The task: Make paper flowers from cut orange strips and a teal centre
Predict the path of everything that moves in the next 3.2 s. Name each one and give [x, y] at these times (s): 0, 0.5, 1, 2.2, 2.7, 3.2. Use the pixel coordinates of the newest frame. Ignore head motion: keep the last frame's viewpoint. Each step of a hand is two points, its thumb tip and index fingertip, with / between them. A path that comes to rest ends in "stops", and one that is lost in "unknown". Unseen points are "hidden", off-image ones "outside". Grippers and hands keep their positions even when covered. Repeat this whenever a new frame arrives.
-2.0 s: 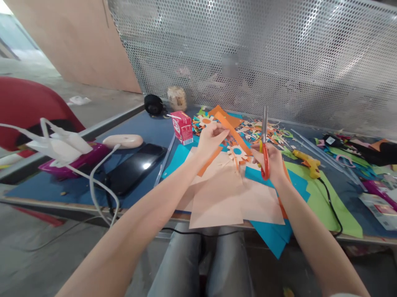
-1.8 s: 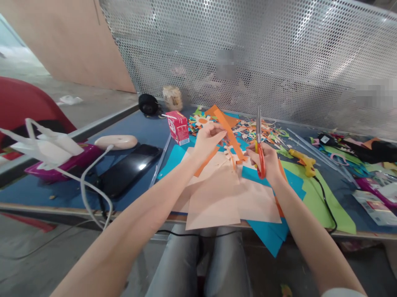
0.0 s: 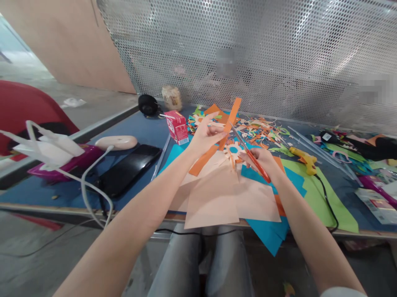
red and yellow handled scissors: [247, 153] [246, 152] [246, 152] [257, 149] [264, 154] [261, 157]
long orange paper strip: [231, 121] [241, 122] [242, 121] hidden hidden hidden
short orange paper piece: hidden hidden hidden [220, 163] [230, 159] [235, 138]
left hand: [229, 134]/[222, 114] [225, 131]/[219, 119] [226, 132]/[221, 121] [229, 155]/[228, 157] [231, 160]/[234, 152] [241, 144]/[240, 138]
right hand: [238, 154]/[248, 164] [238, 157]/[242, 162] [238, 157]/[243, 163] [250, 148]/[256, 155] [263, 154]/[271, 158] [267, 158]/[269, 158]

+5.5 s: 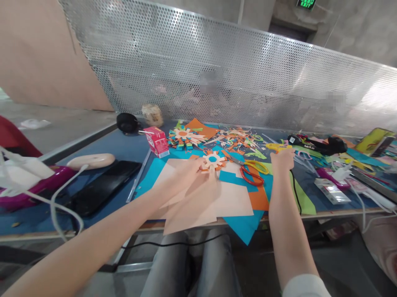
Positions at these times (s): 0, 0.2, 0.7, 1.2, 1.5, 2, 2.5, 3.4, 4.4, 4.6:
short orange paper piece: [204, 166] [200, 156] [208, 151] stops
yellow hot glue gun: [280, 148] [280, 138] [235, 137] [228, 141] [229, 141] [226, 141] stops
left hand: [204, 170]/[206, 169] [207, 160]/[207, 160] [211, 151]/[207, 150] [209, 152]/[204, 147] stops
right hand: [272, 153]/[290, 151] [273, 145]/[287, 141] [234, 149]/[242, 141] [230, 151]/[235, 145] stops

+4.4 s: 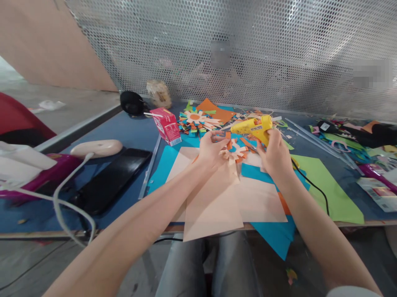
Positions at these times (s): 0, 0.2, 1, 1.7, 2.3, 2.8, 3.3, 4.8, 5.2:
short orange paper piece: [228, 139] [228, 139] [227, 138] [229, 138] [226, 134] [221, 134] [220, 133] [217, 127] [213, 125]
yellow hot glue gun: [255, 127] [254, 127] [256, 126] [280, 122] [292, 146] [298, 152] stops
paper flower with teal centre: [233, 149] [233, 149] [233, 149] [233, 149] [233, 149] [233, 149] [235, 152] [213, 150] [221, 147]
left hand: [228, 139]/[223, 134] [228, 139]/[222, 134] [227, 138]/[222, 132] [230, 140]/[225, 134] [225, 139]/[222, 125] [218, 135]/[219, 128] [217, 136]/[219, 129] [213, 130]/[216, 125] [210, 127]/[212, 122]
right hand: [259, 142]/[262, 134] [260, 143]/[263, 134] [263, 143]/[262, 136] [269, 135]/[284, 129] [292, 147]/[306, 142] [241, 150]/[244, 146] [241, 151]/[251, 155] [219, 145]/[228, 139] [238, 145]/[240, 142]

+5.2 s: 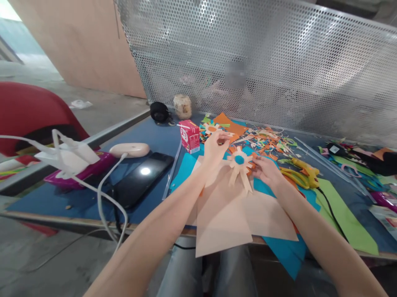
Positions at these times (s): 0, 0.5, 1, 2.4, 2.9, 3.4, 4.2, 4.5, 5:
short orange paper piece: [231, 139] [219, 139] [235, 147] [234, 148] [235, 149] [235, 149] [236, 150] [236, 150] [233, 148]
paper flower with teal centre: [239, 160] [254, 152] [270, 143] [265, 147] stops
left hand: [228, 141]/[230, 137] [225, 140]/[225, 135] [233, 150]/[233, 146] [236, 149]/[232, 147] [238, 149]/[233, 148] [237, 149]/[233, 148] [238, 150]/[234, 149] [238, 150]/[233, 149] [235, 148]/[230, 144]
right hand: [250, 159]/[253, 156] [256, 157]/[261, 153] [269, 148]/[274, 147] [262, 151]/[264, 149] stops

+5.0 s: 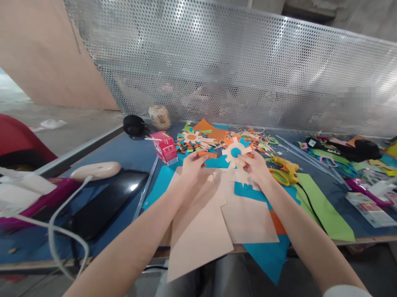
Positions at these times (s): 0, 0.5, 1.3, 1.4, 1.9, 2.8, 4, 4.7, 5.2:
left hand: [212, 155]/[208, 151] [211, 154]/[207, 149] [217, 156]/[214, 151] [219, 157]/[215, 151] [220, 157]/[217, 152] [218, 154]/[214, 149] [220, 157]/[216, 150] [221, 157]/[213, 147] [211, 150]/[211, 144]

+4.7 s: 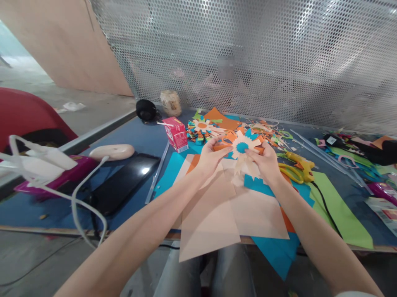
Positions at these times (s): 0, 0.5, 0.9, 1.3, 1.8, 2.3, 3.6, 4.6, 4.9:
short orange paper piece: [223, 147] [225, 141] [225, 139] [224, 141] [224, 143] [224, 141] [221, 144] [225, 141] hidden
paper flower with teal centre: [242, 148] [246, 144] [239, 152] [238, 154] [238, 154] [238, 154] [243, 146] [246, 144] [258, 149]
left hand: [234, 148]/[225, 137] [225, 139]/[223, 133] [226, 142]/[228, 141] [232, 151]/[229, 142] [231, 148]/[229, 142] [233, 149]/[228, 145] [234, 146]/[228, 138] [229, 137]/[228, 136] [237, 145]/[241, 158]
right hand: [245, 150]/[252, 146] [250, 147]/[257, 145] [248, 160]/[243, 162] [246, 161]/[242, 162] [246, 162]/[240, 163] [246, 161]/[240, 162] [246, 149]/[253, 144] [249, 148]/[256, 145] [258, 152]/[259, 147]

